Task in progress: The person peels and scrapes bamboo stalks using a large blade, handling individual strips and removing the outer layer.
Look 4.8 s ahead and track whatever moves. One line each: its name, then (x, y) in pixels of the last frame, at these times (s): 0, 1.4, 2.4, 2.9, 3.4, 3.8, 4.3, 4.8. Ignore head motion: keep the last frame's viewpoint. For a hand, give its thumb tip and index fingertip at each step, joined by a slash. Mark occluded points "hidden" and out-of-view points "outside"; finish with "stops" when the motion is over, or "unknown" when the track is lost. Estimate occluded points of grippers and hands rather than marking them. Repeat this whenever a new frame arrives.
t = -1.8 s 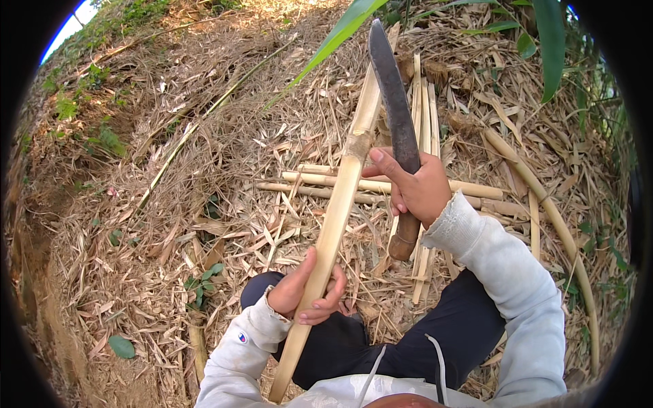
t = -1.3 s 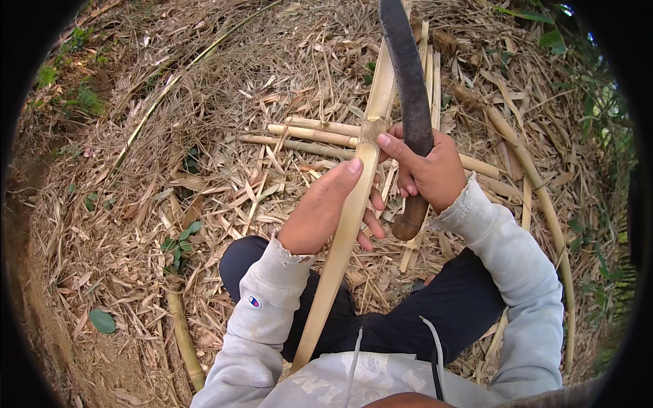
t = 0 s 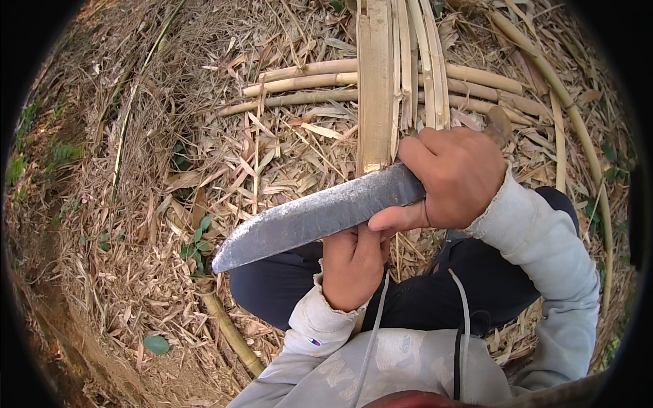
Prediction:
large curved machete: (362, 199) (475, 67) (421, 79) (375, 208) (394, 180) (417, 80) (441, 120) (470, 107)
long split bamboo strip: (374, 163) (370, 183) (400, 188) (390, 176) (392, 159) (379, 192) (381, 187) (413, 171)
left hand: (370, 208)/(387, 216) (365, 196)/(384, 215) (384, 206)/(405, 236) (374, 211)/(392, 242) (369, 200)/(388, 233) (351, 197)/(380, 236) (366, 201)/(387, 224) (409, 220)/(410, 239)
right hand: (384, 228)/(426, 165) (482, 85)/(498, 105) (444, 113)/(470, 119) (394, 231)/(431, 187) (410, 178)/(448, 146) (441, 99)/(471, 147) (405, 148)/(409, 164) (444, 103)/(431, 136)

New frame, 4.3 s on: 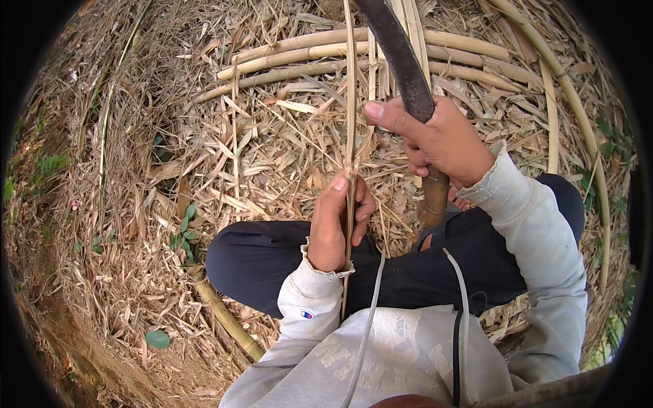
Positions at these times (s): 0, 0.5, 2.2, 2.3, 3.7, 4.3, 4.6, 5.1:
large curved machete: (410, 82) (444, 65) (374, 132) (375, 133) (371, 112) (410, 85) (416, 82) (353, 94)
long split bamboo strip: (350, 158) (383, 138) (362, 112) (362, 113) (346, 140) (345, 136) stops
left hand: (334, 174)/(360, 197) (383, 192)/(387, 212) (375, 170)/(379, 178) (377, 170)/(378, 180) (332, 181)/(357, 205) (326, 177)/(354, 206) (333, 179)/(356, 206) (328, 174)/(354, 205)
right hand: (368, 113)/(380, 132) (410, 62)/(402, 100) (389, 151)/(426, 107) (392, 151)/(430, 106) (411, 110)/(410, 173) (409, 112)/(414, 176) (411, 106)/(413, 176) (387, 141)/(406, 164)

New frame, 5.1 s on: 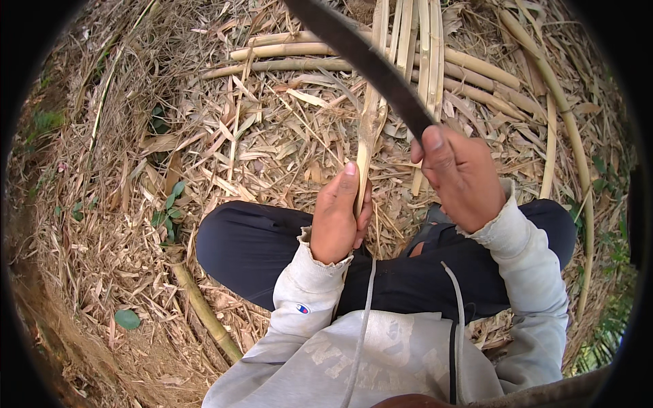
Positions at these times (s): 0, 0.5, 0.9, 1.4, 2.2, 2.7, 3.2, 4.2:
large curved machete: (393, 87) (357, 214) (347, 190) (369, 161) (369, 141) (369, 135) (361, 174) (364, 131)
long split bamboo strip: (368, 124) (380, 127) (372, 137) (380, 132) (369, 119) (365, 116) (351, 136) (362, 105)
left hand: (347, 162)/(366, 197) (352, 168)/(381, 199) (354, 195)/(366, 206) (355, 172)/(372, 206) (349, 178)/(368, 196) (348, 181)/(364, 199) (342, 180)/(361, 195) (343, 171)/(365, 188)
right hand: (423, 136)/(427, 163) (363, 244)/(402, 191) (364, 219)/(408, 176) (388, 187)/(432, 153) (378, 178)/(424, 162) (376, 174)/(421, 157) (368, 179)/(417, 154) (369, 175)/(423, 155)

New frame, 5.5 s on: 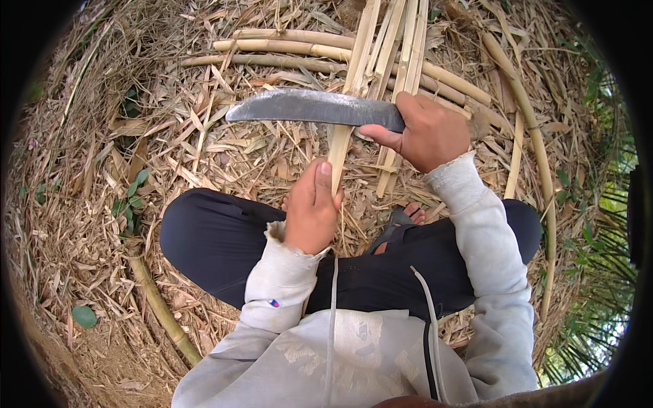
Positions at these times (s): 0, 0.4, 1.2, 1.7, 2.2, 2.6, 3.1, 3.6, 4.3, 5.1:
large curved machete: (357, 112) (393, 96) (425, 98) (332, 154) (360, 108) (327, 180) (396, 66) (322, 176) (333, 191) (366, 134)
long split bamboo strip: (343, 131) (362, 123) (389, 123) (374, 113) (364, 91) (344, 105) (349, 108) (358, 115) (352, 115) (394, 83)
left hand: (323, 165)/(337, 182) (322, 159)/(350, 156) (316, 157)/(311, 152) (349, 181)/(361, 208) (328, 175)/(344, 205) (321, 174)/(336, 201) (325, 181)/(339, 210) (347, 208)/(352, 223) (360, 209)/(340, 217) (350, 152)/(373, 169)
right hand: (357, 142)/(405, 130) (353, 131)/(386, 155) (381, 128)/(406, 155) (351, 182)/(392, 162) (357, 153)/(407, 142) (351, 174)/(396, 153) (410, 101)/(433, 118) (343, 201)/(384, 176) (355, 172)/(398, 155) (396, 164)/(430, 134)

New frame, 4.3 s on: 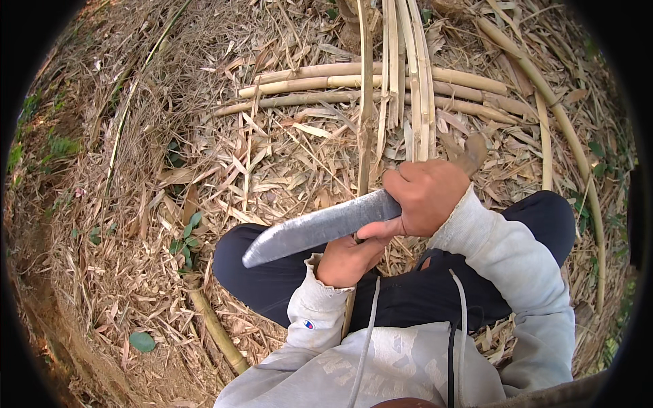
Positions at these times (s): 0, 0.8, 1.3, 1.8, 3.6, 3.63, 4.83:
large curved machete: (357, 213) (374, 158) (392, 175) (385, 151) (386, 116) (387, 113) (410, 63)
long split bamboo strip: (365, 141) (390, 104) (395, 117) (392, 123) (392, 143) (391, 140) (392, 134)
left hand: (388, 226)/(369, 236) (362, 177)/(389, 188) (381, 179)/(397, 198) (376, 190)/(391, 204) (381, 192)/(396, 207) (381, 191)/(396, 207) (379, 201)/(392, 215)
right hand: (371, 194)/(415, 170) (402, 181)/(436, 144) (402, 180)/(440, 147) (400, 174)/(437, 145) (416, 116)/(430, 122) (416, 116)/(432, 120) (439, 84)/(440, 97)

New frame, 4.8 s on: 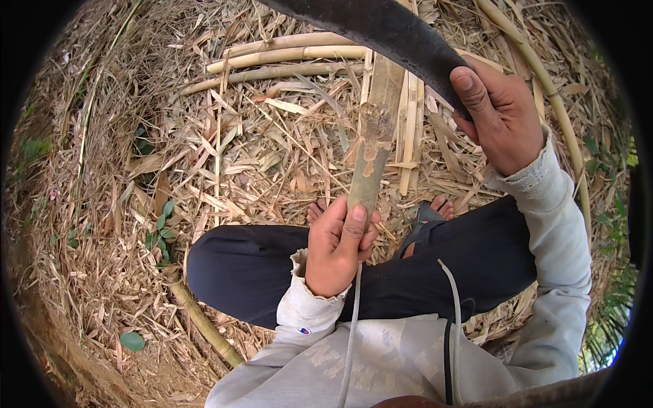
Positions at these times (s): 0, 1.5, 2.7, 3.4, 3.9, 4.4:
large curved machete: (408, 43) (366, 137) (416, 58) (396, 72) (432, 89) (490, 50)
long split bamboo strip: (377, 124) (376, 156) (379, 135) (380, 133) (404, 147) (414, 102)
left hand: (361, 205)/(376, 217) (363, 212)/(377, 225) (364, 209)/(378, 224) (368, 207)/(377, 218) (373, 227)/(392, 224) (357, 224)/(375, 262)
right hand: (447, 74)/(441, 87) (414, 144)/(423, 146) (442, 95)/(432, 99) (426, 112)/(427, 123) (419, 115)/(424, 132) (518, 68)/(492, 102)

